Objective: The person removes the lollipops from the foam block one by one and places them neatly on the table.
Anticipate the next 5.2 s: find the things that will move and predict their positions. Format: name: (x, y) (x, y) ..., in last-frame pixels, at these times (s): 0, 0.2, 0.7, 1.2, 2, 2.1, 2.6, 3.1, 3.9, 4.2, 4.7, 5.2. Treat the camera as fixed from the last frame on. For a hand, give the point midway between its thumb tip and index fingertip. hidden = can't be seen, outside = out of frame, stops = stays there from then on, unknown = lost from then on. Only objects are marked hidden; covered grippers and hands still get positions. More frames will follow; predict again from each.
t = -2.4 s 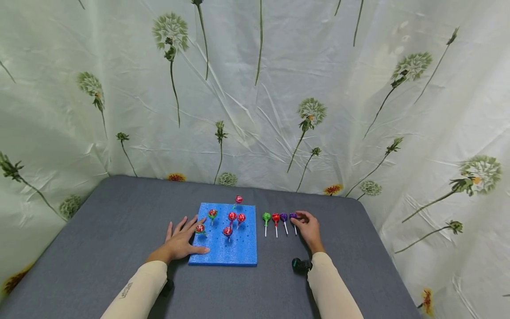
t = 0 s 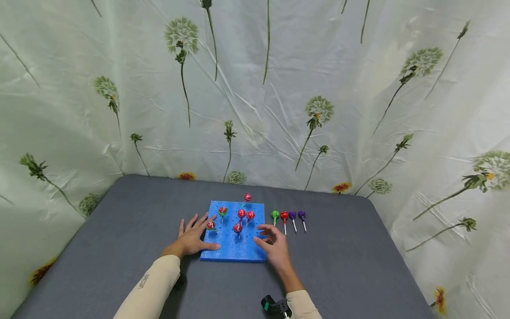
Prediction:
purple lollipop: (237, 229) (237, 229) (236, 229) (236, 229) (242, 226) (244, 225) (258, 221) (274, 224) (301, 223) (308, 223) (312, 220) (314, 219)
right hand: (254, 234) (248, 233) (235, 231) (233, 230) (239, 225) (240, 225) (255, 222) (272, 223) (298, 221) (308, 221) (312, 218) (313, 215)

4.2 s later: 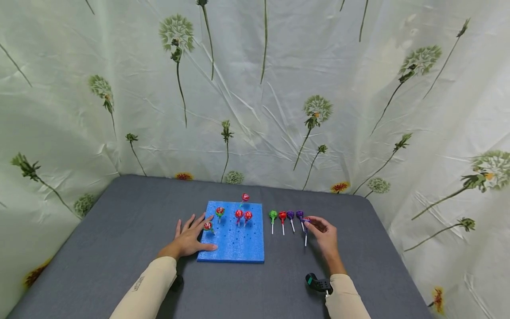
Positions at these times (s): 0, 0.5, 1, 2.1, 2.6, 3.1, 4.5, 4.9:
right hand: (306, 221) (310, 218) (312, 215) (306, 214) (307, 214) (312, 212) (267, 218) (253, 217)

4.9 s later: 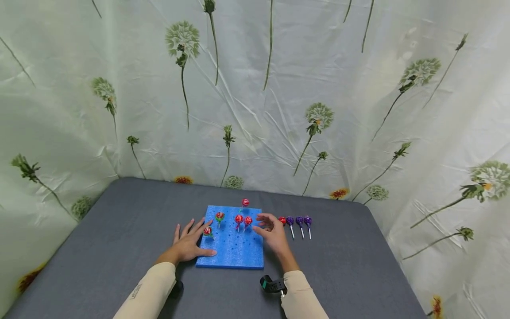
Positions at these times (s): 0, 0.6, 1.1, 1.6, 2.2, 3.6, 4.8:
pink lollipop: (248, 222) (248, 221) (248, 222) (251, 221) (260, 227) (276, 247) (273, 247)
right hand: (253, 222) (244, 222) (244, 223) (246, 222) (257, 227) (274, 247) (269, 247)

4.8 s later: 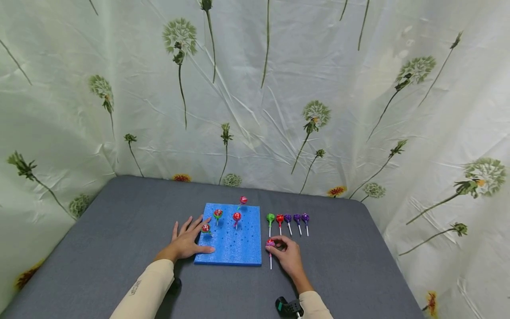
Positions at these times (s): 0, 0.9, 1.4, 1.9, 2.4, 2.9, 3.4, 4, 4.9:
pink lollipop: (237, 218) (237, 218) (237, 218) (237, 218) (237, 218) (236, 217) (238, 217) (247, 217) (265, 223)
right hand: (267, 245) (267, 243) (264, 238) (244, 227) (233, 219) (231, 219) (233, 217) (243, 217) (261, 223)

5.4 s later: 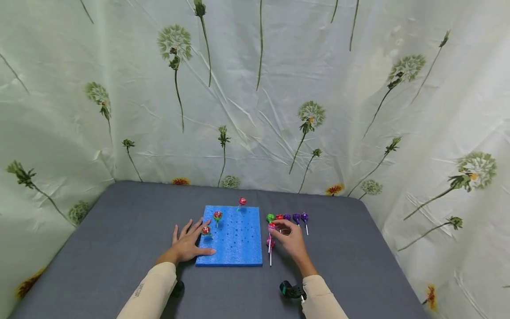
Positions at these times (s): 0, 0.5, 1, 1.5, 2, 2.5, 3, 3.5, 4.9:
pink lollipop: (272, 229) (277, 234) (283, 240) (282, 243) stops
right hand: (269, 228) (274, 234) (280, 239) (280, 243) (276, 246) (276, 245) (277, 245) (281, 241) (244, 206)

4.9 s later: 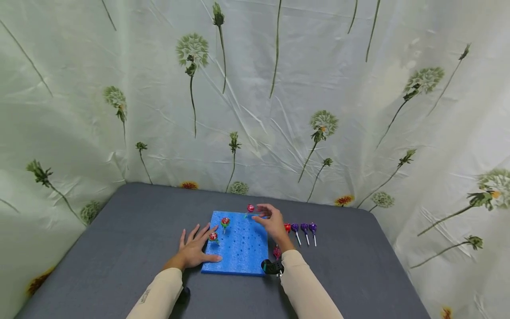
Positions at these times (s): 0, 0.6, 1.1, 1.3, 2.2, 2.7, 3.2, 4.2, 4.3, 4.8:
red lollipop with green stick: (251, 209) (249, 210) (249, 209) (250, 210) (260, 211) (272, 221) (282, 228) (296, 242) (297, 243) (302, 249)
right hand: (252, 212) (244, 210) (245, 211) (246, 211) (256, 212) (269, 222) (280, 230) (294, 242) (295, 243) (300, 248)

